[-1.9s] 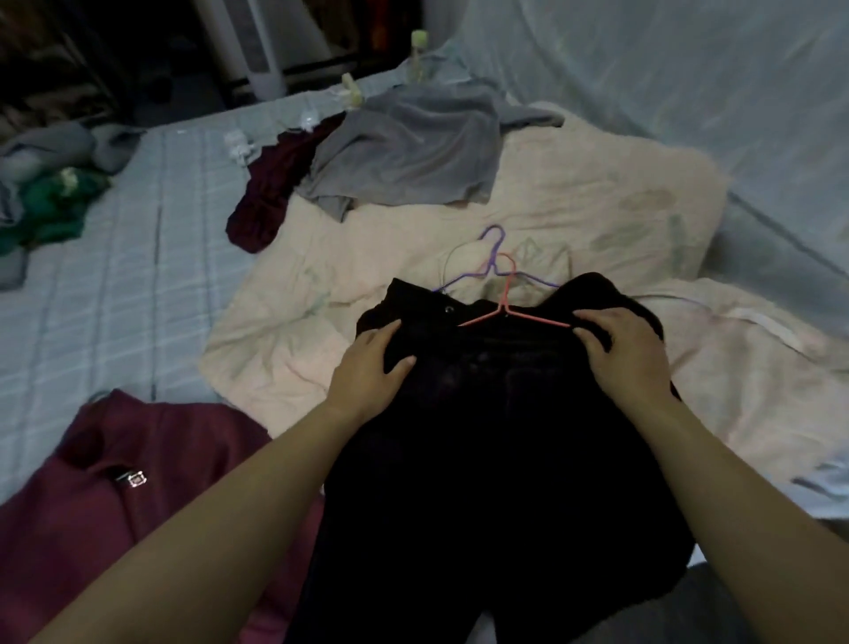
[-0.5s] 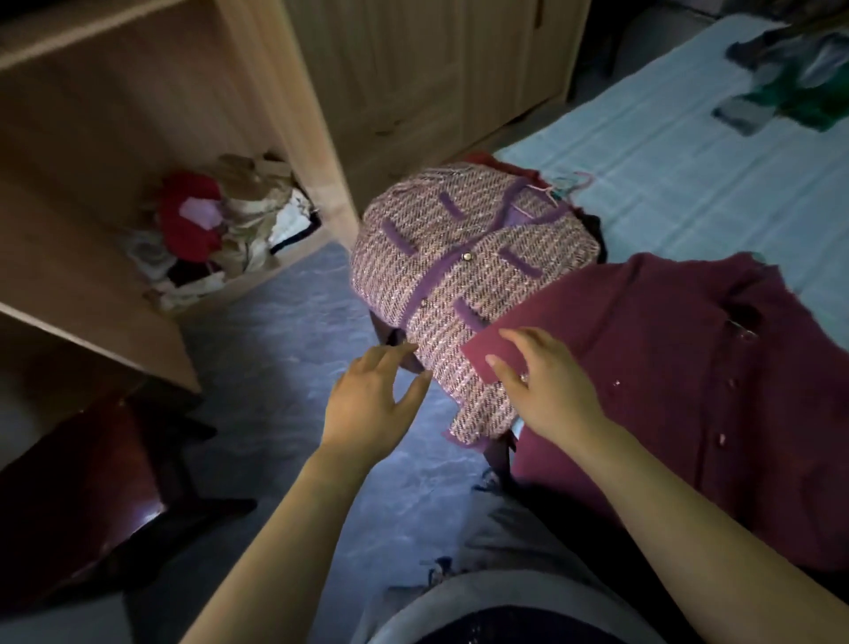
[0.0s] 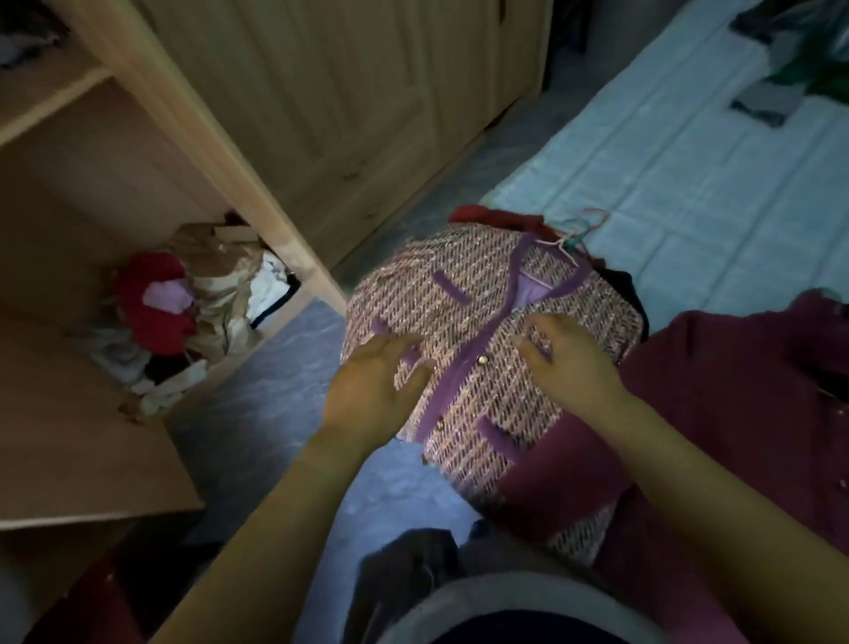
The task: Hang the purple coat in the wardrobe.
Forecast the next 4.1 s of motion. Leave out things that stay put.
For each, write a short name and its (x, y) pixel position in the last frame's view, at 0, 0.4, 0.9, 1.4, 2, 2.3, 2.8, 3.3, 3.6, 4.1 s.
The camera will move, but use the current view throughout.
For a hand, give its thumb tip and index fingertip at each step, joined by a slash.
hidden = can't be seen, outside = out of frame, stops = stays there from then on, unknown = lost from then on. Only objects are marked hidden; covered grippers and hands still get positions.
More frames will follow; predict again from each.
purple-trimmed tweed jacket on pale pink hanger: (478, 365) (478, 365) (488, 358) (478, 373) (419, 381) (362, 399) (249, 427) (359, 552) outside outside
left hand: (428, 368)/(419, 347) (482, 249)/(482, 248) (489, 236)/(490, 233) (486, 256)/(475, 256) (343, 266)/(327, 268) (236, 301)/(212, 307) (116, 364)/(100, 362) (235, 478)/(232, 462) outside/(437, 638) outside
right hand: (521, 341)/(532, 328) (559, 294)/(572, 289) (586, 289)/(607, 287) (582, 297)/(597, 292) (498, 323)/(503, 293) (392, 354)/(410, 322) (255, 444)/(256, 423) outside outside outside

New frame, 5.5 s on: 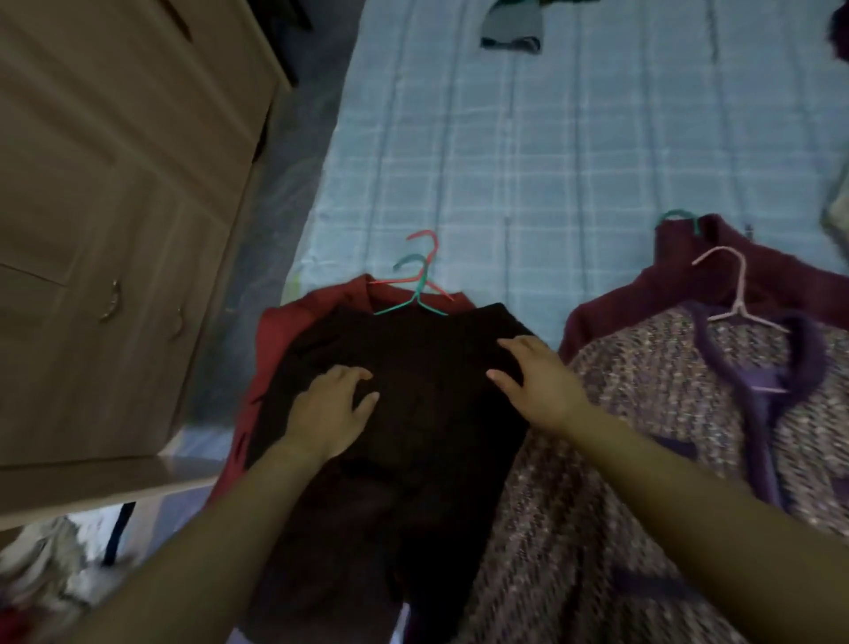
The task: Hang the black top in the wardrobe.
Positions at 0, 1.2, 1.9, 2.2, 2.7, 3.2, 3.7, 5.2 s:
brown-black trousers on teal hanger: (398, 458) (330, 553) outside outside outside outside outside outside
left hand: (374, 392)/(367, 373) (96, 630)/(112, 530) outside outside outside unknown
right hand: (490, 370)/(501, 337) (445, 466)/(459, 430) outside outside unknown

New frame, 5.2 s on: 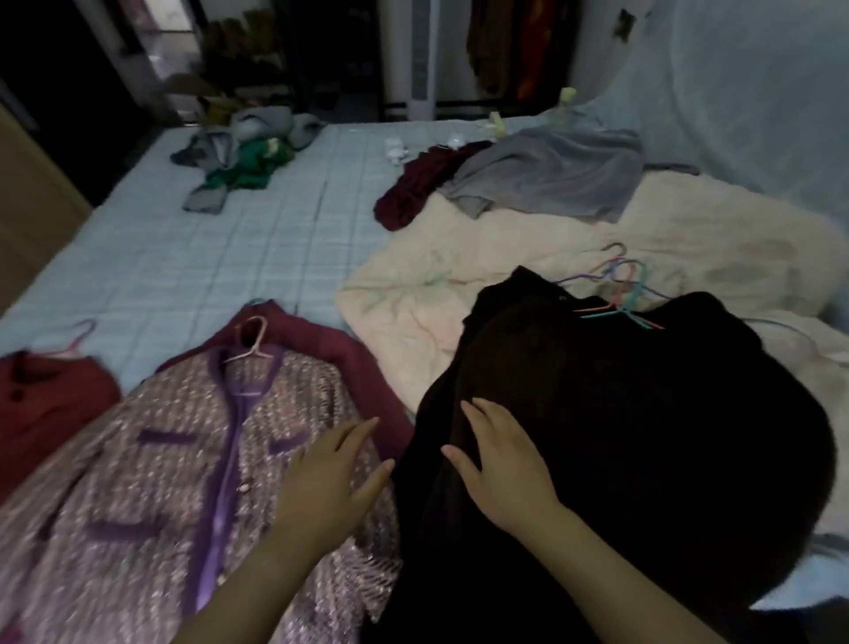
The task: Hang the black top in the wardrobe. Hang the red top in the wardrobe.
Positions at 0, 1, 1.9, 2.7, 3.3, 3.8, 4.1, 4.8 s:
red patterned top on orange hanger: (46, 412) (46, 412) (33, 505) outside outside outside outside outside
left hand: (391, 460)/(376, 422) outside outside outside outside outside outside outside
right hand: (442, 439)/(463, 390) outside (60, 384)/(93, 371) outside outside outside outside outside

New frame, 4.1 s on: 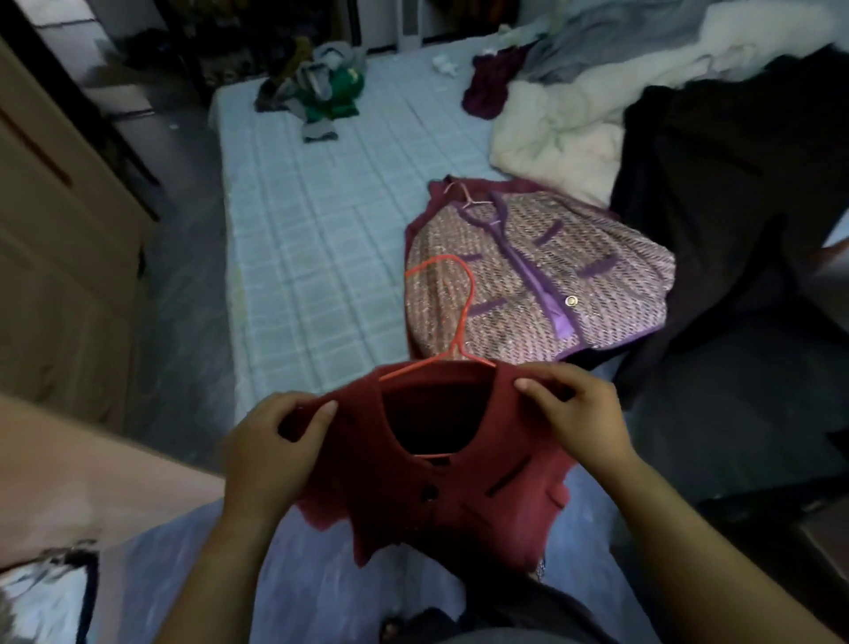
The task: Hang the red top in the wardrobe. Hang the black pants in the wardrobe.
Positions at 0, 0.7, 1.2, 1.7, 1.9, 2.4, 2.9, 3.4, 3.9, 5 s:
brown-black trousers on teal hanger: (749, 186) (749, 186) (749, 186) (749, 186) (749, 186) (733, 178) (739, 194) (754, 171) (722, 196) (845, 319)
red patterned top on orange hanger: (431, 485) (596, 271) (530, 265) (529, 212) stops
left hand: (331, 405)/(327, 409) (552, 148)/(546, 156) (481, 140)/(476, 145) (655, 108)/(636, 114) (720, 91)/(701, 95) (709, 103)/(692, 84) (737, 106)/(726, 101) (755, 67)/(758, 61) (738, 117)/(723, 117) outside
right hand: (517, 384)/(517, 374) (699, 113)/(699, 106) (569, 119)/(568, 120) (687, 115)/(685, 112) (759, 90)/(761, 85) (811, 78)/(836, 51) (820, 83)/(826, 76) (823, 59)/(818, 61) (782, 101)/(778, 94) outside

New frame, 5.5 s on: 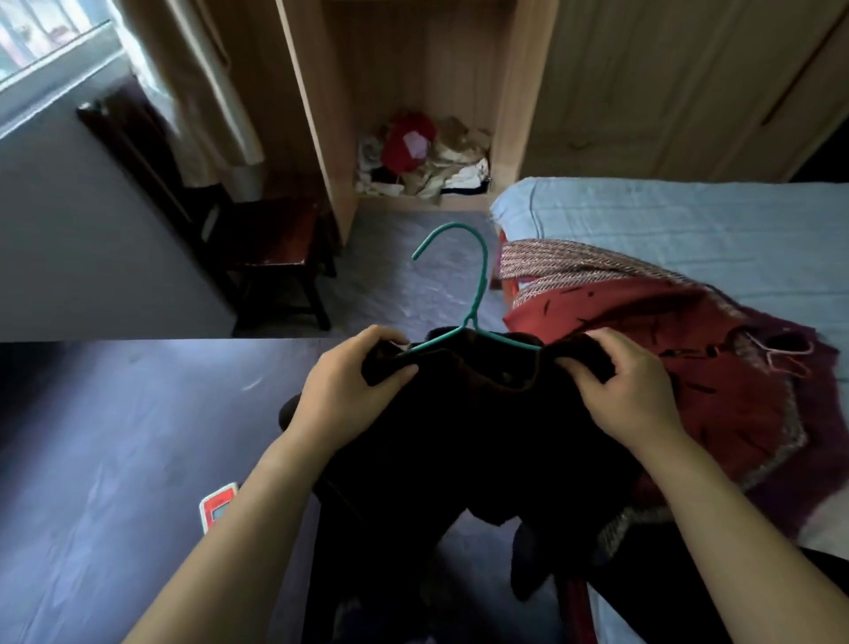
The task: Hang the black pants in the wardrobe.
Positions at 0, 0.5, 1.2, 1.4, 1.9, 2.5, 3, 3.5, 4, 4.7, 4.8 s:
brown-black trousers on teal hanger: (464, 445) (469, 269) (443, 91) (431, 28) outside outside outside outside outside outside outside
left hand: (416, 370)/(407, 344) (424, 195)/(423, 189) (399, 32)/(397, 28) outside outside outside outside outside outside outside outside
right hand: (560, 353)/(571, 350) (536, 209)/(551, 206) (477, 39)/(477, 28) outside outside outside outside outside outside outside outside

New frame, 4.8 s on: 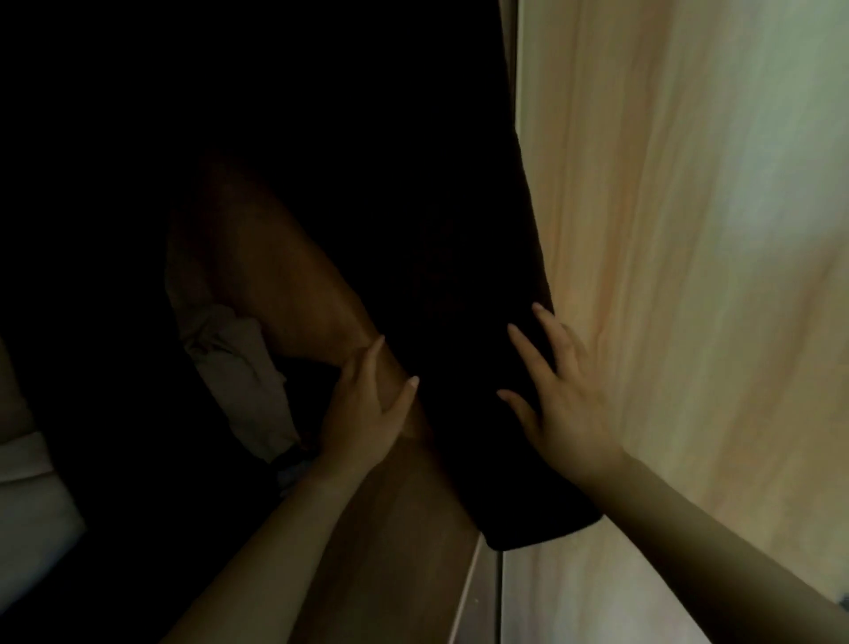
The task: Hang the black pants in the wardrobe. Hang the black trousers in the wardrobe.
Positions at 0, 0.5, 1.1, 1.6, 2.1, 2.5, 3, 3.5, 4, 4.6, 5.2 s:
brown-black trousers on teal hanger: (318, 120) (267, 140) (421, 393) hidden hidden hidden hidden hidden hidden hidden hidden
left hand: (420, 374)/(386, 334) (341, 397)/(311, 355) (570, 630)/(544, 557) outside unknown
right hand: (502, 388)/(513, 327) (427, 397)/(416, 340) outside/(658, 594) unknown

